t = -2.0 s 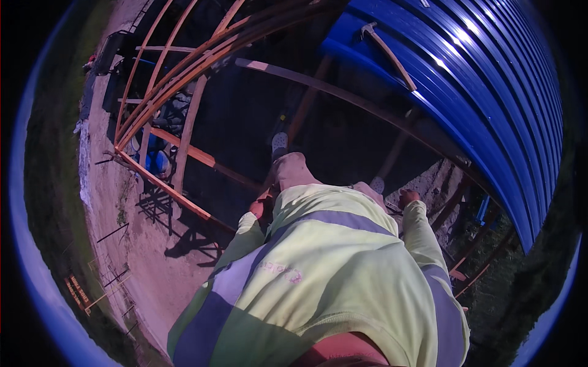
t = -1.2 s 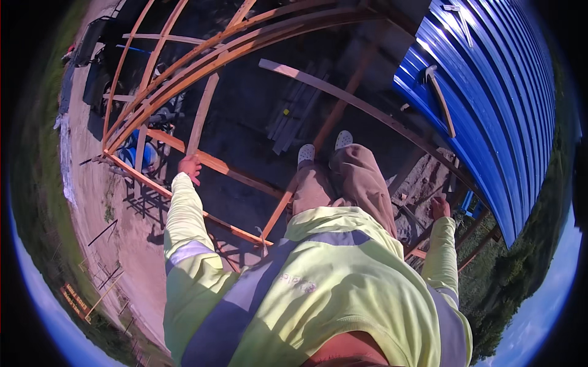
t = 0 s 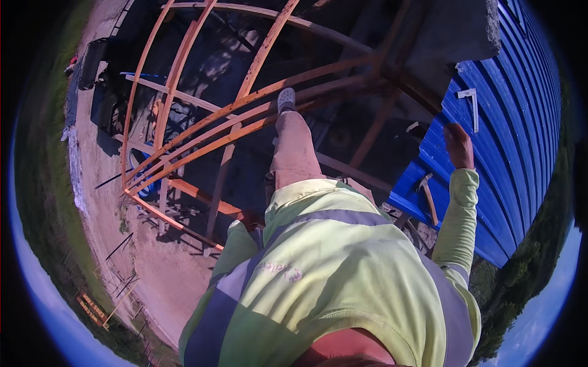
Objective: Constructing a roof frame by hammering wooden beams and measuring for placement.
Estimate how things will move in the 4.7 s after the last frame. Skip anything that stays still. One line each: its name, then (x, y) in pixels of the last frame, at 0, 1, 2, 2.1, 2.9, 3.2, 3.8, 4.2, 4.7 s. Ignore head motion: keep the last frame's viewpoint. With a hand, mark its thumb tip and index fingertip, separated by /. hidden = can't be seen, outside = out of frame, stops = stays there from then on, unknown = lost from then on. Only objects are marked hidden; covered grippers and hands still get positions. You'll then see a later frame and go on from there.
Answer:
left hand: (251, 208)/(247, 204) (227, 65)/(227, 67) outside outside (471, 48)/(490, 56) (470, 52)/(487, 58) (475, 52)/(492, 57) (472, 50)/(497, 55) (473, 57)/(496, 60)
right hand: (445, 131)/(444, 130) (370, 180)/(368, 181) (375, 153)/(372, 153) (367, 167)/(364, 166) (254, 101)/(252, 103) (205, 28)/(206, 30) (205, 48)/(205, 48) (184, 96)/(186, 94) (174, 12)/(176, 11)

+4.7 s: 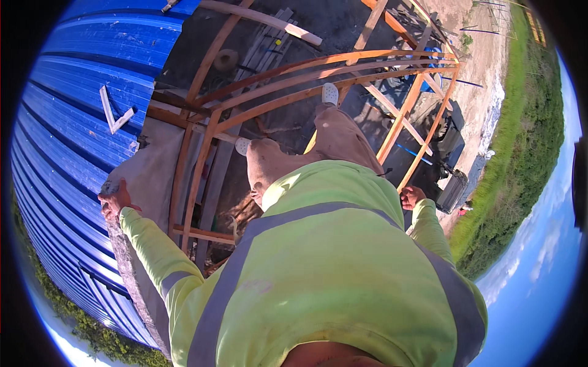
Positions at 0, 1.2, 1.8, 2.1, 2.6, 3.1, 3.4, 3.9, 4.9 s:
long pale wooden batten: (259, 17) (259, 17) (259, 17) (259, 17) (259, 17) (259, 17) (259, 17) (302, 37) (297, 33)
left hand: (121, 179)/(97, 197) (286, 178)/(274, 177) (319, 85)/(308, 85) (342, 84)/(336, 80) (340, 88)/(339, 80) (344, 85)/(342, 78) (347, 83)/(345, 77) (348, 85)/(347, 79) (345, 88)/(345, 81)
right hand: (404, 186)/(402, 187) (422, 138)/(421, 139) (403, 74)/(401, 76) (369, 75)/(369, 76) (310, 43)/(310, 39) (302, 48)/(299, 42) (309, 54)/(307, 48) (327, 56)/(325, 52) (324, 58)/(320, 51)

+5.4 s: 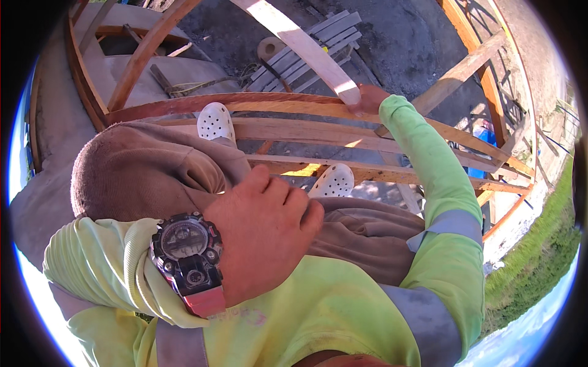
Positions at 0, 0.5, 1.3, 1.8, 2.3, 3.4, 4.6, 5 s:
long pale wooden batten: (297, 39) (261, 11) (264, 11) outside outside outside (275, 20) (293, 32)
left hand: (285, 237)/(305, 207) (296, 230)/(312, 206) (257, 56)/(254, 45) outside/(237, 3) outside (263, 1)/(267, 11) (270, 24)/(272, 36) (271, 25)/(271, 37)
right hand: (349, 112)/(354, 96) (359, 129)/(362, 100) (340, 111)/(356, 94) (341, 112)/(355, 98) (345, 113)/(356, 100) (346, 114)/(358, 103) (353, 97)/(354, 93) (462, 32)/(445, 21)

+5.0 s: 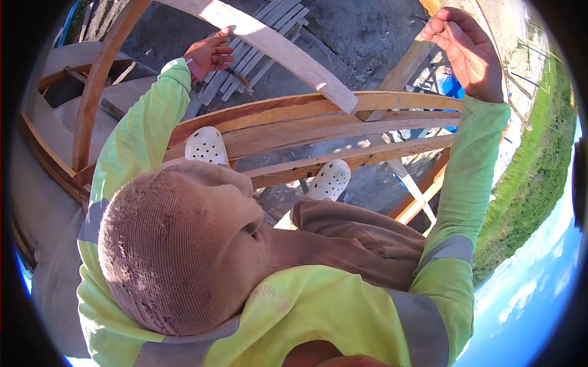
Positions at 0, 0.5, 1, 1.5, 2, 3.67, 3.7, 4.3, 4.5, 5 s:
long pale wooden batten: (253, 32) (262, 38) (261, 43) (226, 32) (311, 86) (325, 87) (326, 87) (305, 77) (308, 79) (309, 84)
yellow pencil: hidden hidden (532, 66) (339, 76) (342, 66) hidden hidden hidden hidden (359, 83)
left hand: (227, 29)/(227, 42) (228, 30)/(227, 43) (238, 58)/(223, 49) (299, 70)/(287, 58) (317, 61)/(298, 65) (316, 52)/(298, 53) (314, 52)/(296, 54) (307, 53)/(298, 53) (310, 56)/(299, 57) (310, 56)/(296, 60)

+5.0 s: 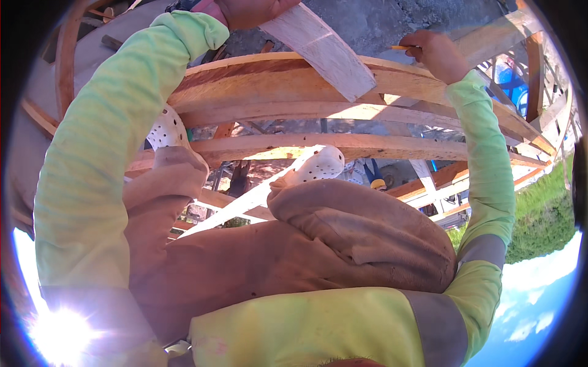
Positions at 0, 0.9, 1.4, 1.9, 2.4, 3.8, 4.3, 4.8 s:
long pale wooden batten: (308, 39) (350, 24) (349, 29) (351, 40) (358, 39) outside stops
yellow pencil: (404, 48) hidden hidden hidden hidden (415, 17) (440, 69) (461, 150)
left hand: outside outside outside outside outside (170, 35)/(163, 22) unknown
right hand: (409, 52)/(406, 47) (360, 28)/(354, 20) (358, 27)/(349, 24) (379, 30)/(374, 25) (364, 17)/(356, 22) (420, 29)/(424, 27) (483, 105)/(483, 93) (444, 166)/(457, 146)

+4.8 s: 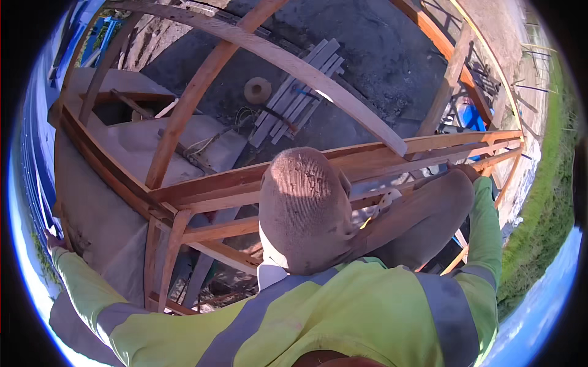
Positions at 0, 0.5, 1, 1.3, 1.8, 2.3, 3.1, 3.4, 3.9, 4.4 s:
metal try square: (38, 250) (34, 269) hidden (250, 34) (376, 129) (371, 143) (375, 151) (375, 152) stops
yellow pencil: (443, 161) (467, 194) (465, 184) (447, 162) (409, 129) (408, 126) (396, 136) (391, 143) (389, 143) (394, 132)
left hand: (46, 226)/(62, 229) (31, 244)/(37, 248) (46, 250)/(33, 246) (281, 84)/(278, 60) (385, 133)/(391, 123) (373, 137)/(385, 132) (379, 142)/(388, 139) (380, 141)/(388, 138) (379, 145)/(388, 142) (380, 148)/(388, 143)
right hand: (441, 173)/(442, 164) (458, 196)/(457, 199) (458, 196)/(460, 194) (439, 168)/(439, 169) (405, 133)/(403, 132) (405, 130)/(402, 130) (397, 139)/(392, 136) (395, 147)/(389, 142) (394, 149)/(388, 146) (396, 141)/(390, 136)

